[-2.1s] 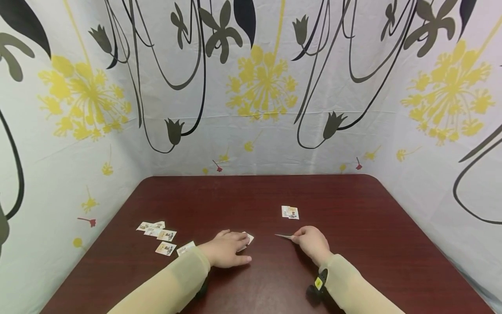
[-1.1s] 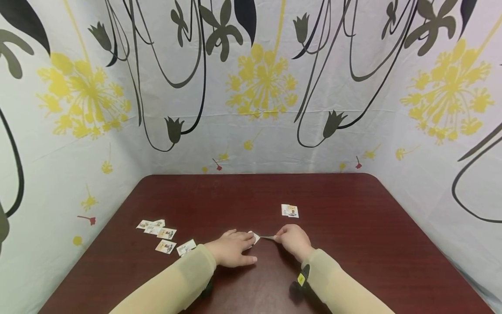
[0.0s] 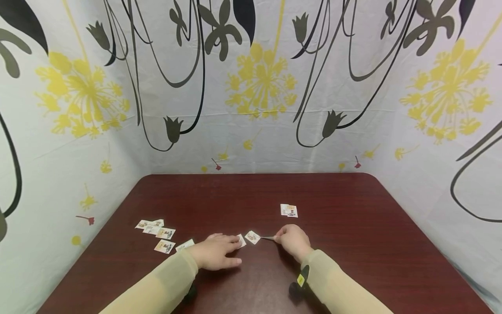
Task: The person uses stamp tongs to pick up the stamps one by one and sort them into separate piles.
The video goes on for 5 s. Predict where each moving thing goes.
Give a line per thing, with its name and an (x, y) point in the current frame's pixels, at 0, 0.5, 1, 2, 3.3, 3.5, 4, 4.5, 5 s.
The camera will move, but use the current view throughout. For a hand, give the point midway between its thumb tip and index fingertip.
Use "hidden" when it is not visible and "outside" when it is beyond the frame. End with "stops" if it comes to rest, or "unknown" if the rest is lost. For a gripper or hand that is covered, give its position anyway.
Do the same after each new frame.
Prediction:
metal stamp tongs: (270, 237) (271, 238) (271, 238) (272, 238) (274, 240) (273, 240) (274, 239) (290, 233) (308, 227)
small white stamp with orange picture: (253, 237) (254, 237) (253, 238) (256, 240) hidden hidden (258, 239) (273, 232) (291, 226)
small white stamp with orange picture: (240, 241) (225, 232) stops
left hand: (246, 253) (232, 242) (249, 245) (259, 252) unknown
right hand: (280, 239) (281, 240) (281, 240) (282, 239) (284, 242) (284, 242) (285, 241) (302, 235) (320, 231)

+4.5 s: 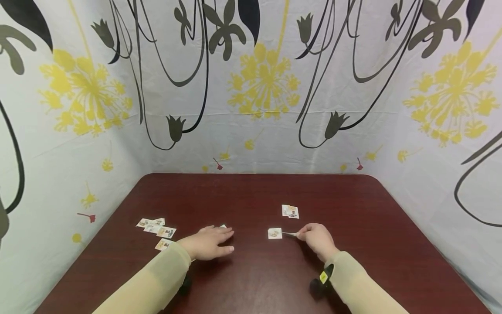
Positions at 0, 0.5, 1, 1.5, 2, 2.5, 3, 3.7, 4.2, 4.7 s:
metal stamp tongs: (292, 235) (310, 229) (325, 221) (328, 219) (332, 218) (322, 214) (295, 212) (277, 215) (275, 218) (274, 233)
small white stamp with orange picture: (275, 233) (293, 227) (308, 218) (312, 215) (317, 214) stops
small white stamp with orange picture: (224, 228) (224, 228) (224, 228) (224, 228) (224, 228) (224, 228) (224, 228) (224, 228) (230, 231) (237, 234)
pale white rectangular stamp: (285, 210) (285, 210) (285, 210) (285, 210) (285, 210) (285, 210) (286, 210) (269, 211) stops
left hand: (239, 241) (231, 241) (229, 243) (228, 244) unknown
right hand: (303, 237) (321, 233) (336, 225) (339, 223) (345, 222) (331, 215) (305, 214) (286, 216) (285, 219) (283, 235)

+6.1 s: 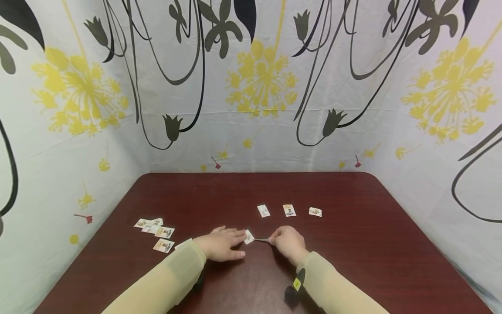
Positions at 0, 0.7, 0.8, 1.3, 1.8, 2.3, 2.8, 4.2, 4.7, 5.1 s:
metal stamp tongs: (264, 240) (268, 238) (269, 238) (271, 237) (272, 240) (273, 240) (289, 234) (336, 220) stops
small white stamp with orange picture: (248, 236) (252, 239) (253, 239) (256, 239) (256, 239) (256, 239) (271, 232) (320, 213) stops
left hand: (251, 246) (256, 250) (256, 251) (257, 253) (256, 253) (256, 250) (244, 247) (200, 234) (188, 234) (184, 235)
right hand: (275, 241) (279, 239) (280, 239) (281, 238) (283, 240) (283, 242) (300, 237) (348, 226) (348, 228) (352, 230)

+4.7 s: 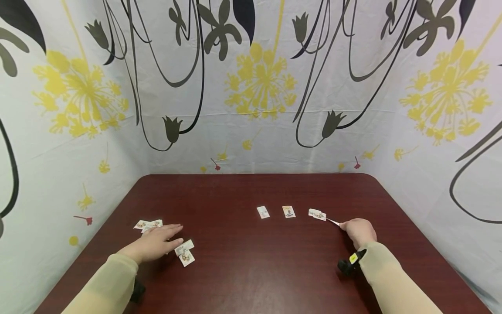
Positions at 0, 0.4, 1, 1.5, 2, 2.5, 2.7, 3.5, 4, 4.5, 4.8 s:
metal stamp tongs: (335, 222) (337, 223) (339, 227) (339, 225) (322, 228) (298, 236) (291, 240) (276, 243) (274, 245) (278, 243) (277, 241)
pale white rectangular stamp: (184, 248) (184, 248) (185, 247) (191, 243) (212, 241) (236, 243) (246, 243) hidden hidden (260, 244) (260, 246)
left hand: (188, 235) (183, 236) (187, 244) (196, 248) (215, 244) (241, 249) (249, 250) unknown
right hand: (347, 230) (352, 231) (352, 230) (351, 230) (334, 232) (310, 240) (303, 243) (288, 245) stops

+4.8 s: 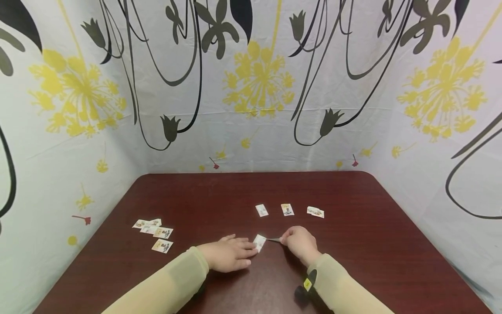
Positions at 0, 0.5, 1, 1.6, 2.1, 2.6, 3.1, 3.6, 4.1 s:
metal stamp tongs: (275, 239) (272, 238) (274, 240) (273, 244) (273, 243) (275, 233) (273, 222) (270, 216) (271, 214)
pale white rectangular stamp: (259, 243) (258, 242) (258, 242) (258, 242) (258, 241) (261, 231) (259, 219) (258, 213) (257, 212)
right hand: (286, 241) (283, 239) (287, 242) (285, 246) (285, 245) (285, 235) (283, 224) (280, 217) (280, 215)

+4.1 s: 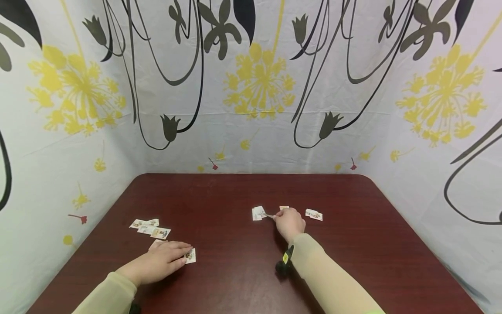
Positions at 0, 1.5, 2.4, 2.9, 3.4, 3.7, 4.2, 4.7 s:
metal stamp tongs: (270, 215) (273, 234) (276, 240) (271, 243) (271, 243) (269, 245) (271, 245) (272, 244)
small white stamp with orange picture: (190, 256) (233, 246) (252, 244) (253, 244) (253, 243) (254, 244) (255, 245) (258, 246)
left hand: (195, 254) (239, 254) (258, 256) unknown
right hand: (279, 217) (284, 237) (286, 243) (282, 245) (282, 246) (280, 247) (283, 247) (283, 244)

